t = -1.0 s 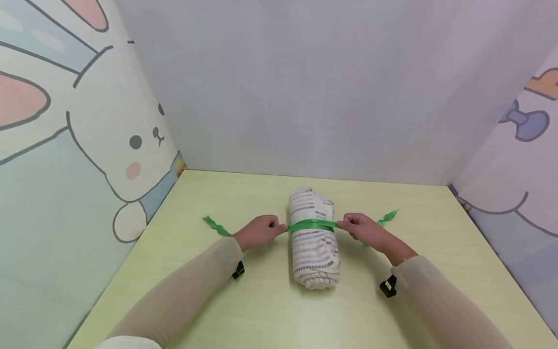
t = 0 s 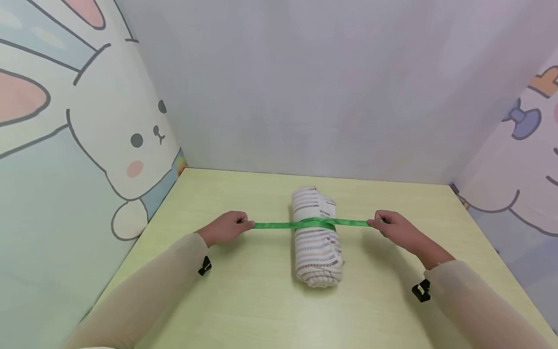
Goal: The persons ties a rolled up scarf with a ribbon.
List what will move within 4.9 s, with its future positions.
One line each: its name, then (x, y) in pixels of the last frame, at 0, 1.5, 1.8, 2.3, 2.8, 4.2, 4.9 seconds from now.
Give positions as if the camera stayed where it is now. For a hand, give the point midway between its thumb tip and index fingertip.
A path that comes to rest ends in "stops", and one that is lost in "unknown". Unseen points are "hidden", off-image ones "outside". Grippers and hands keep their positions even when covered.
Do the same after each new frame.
left hand: (247, 229) (218, 237) (219, 237) (220, 238) (222, 230) (268, 225) (285, 241)
right hand: (378, 228) (408, 242) (406, 243) (402, 241) (388, 233) (350, 229) (342, 240)

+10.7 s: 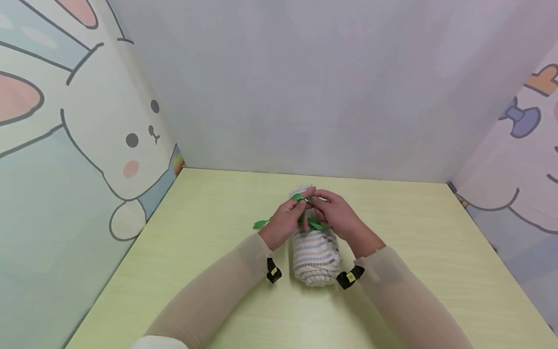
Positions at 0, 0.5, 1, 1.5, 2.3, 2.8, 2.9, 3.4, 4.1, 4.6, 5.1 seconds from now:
green satin ribbon: (314, 223) (314, 222) (313, 217) (315, 215) (313, 216) (314, 214) (313, 214) (312, 214) (317, 208) stops
left hand: (310, 195) (312, 199) (308, 210) (308, 218) (308, 197) (304, 198) (302, 198) (304, 190) (313, 187) (308, 186) (301, 188)
right hand: (309, 198) (314, 190) (313, 195) (310, 214) (316, 210) (314, 201) (313, 200) (314, 199) (317, 201) (328, 190) (348, 196)

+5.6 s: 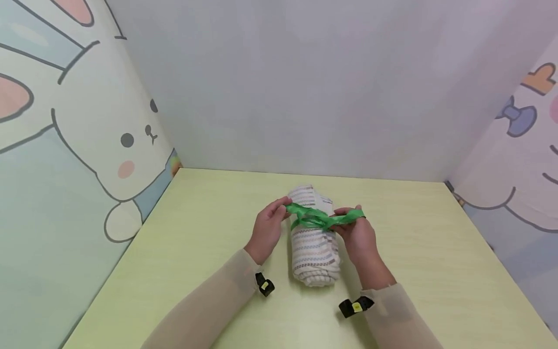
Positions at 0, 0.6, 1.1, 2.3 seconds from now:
left hand: (286, 203) (252, 208) (234, 219) (290, 212)
right hand: (348, 210) (365, 212) (369, 217) (324, 212)

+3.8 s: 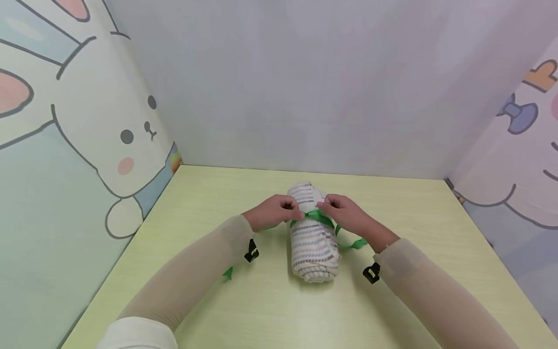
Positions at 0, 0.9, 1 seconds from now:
left hand: (300, 218) (286, 214) (280, 212)
right hand: (325, 211) (336, 215) (337, 217)

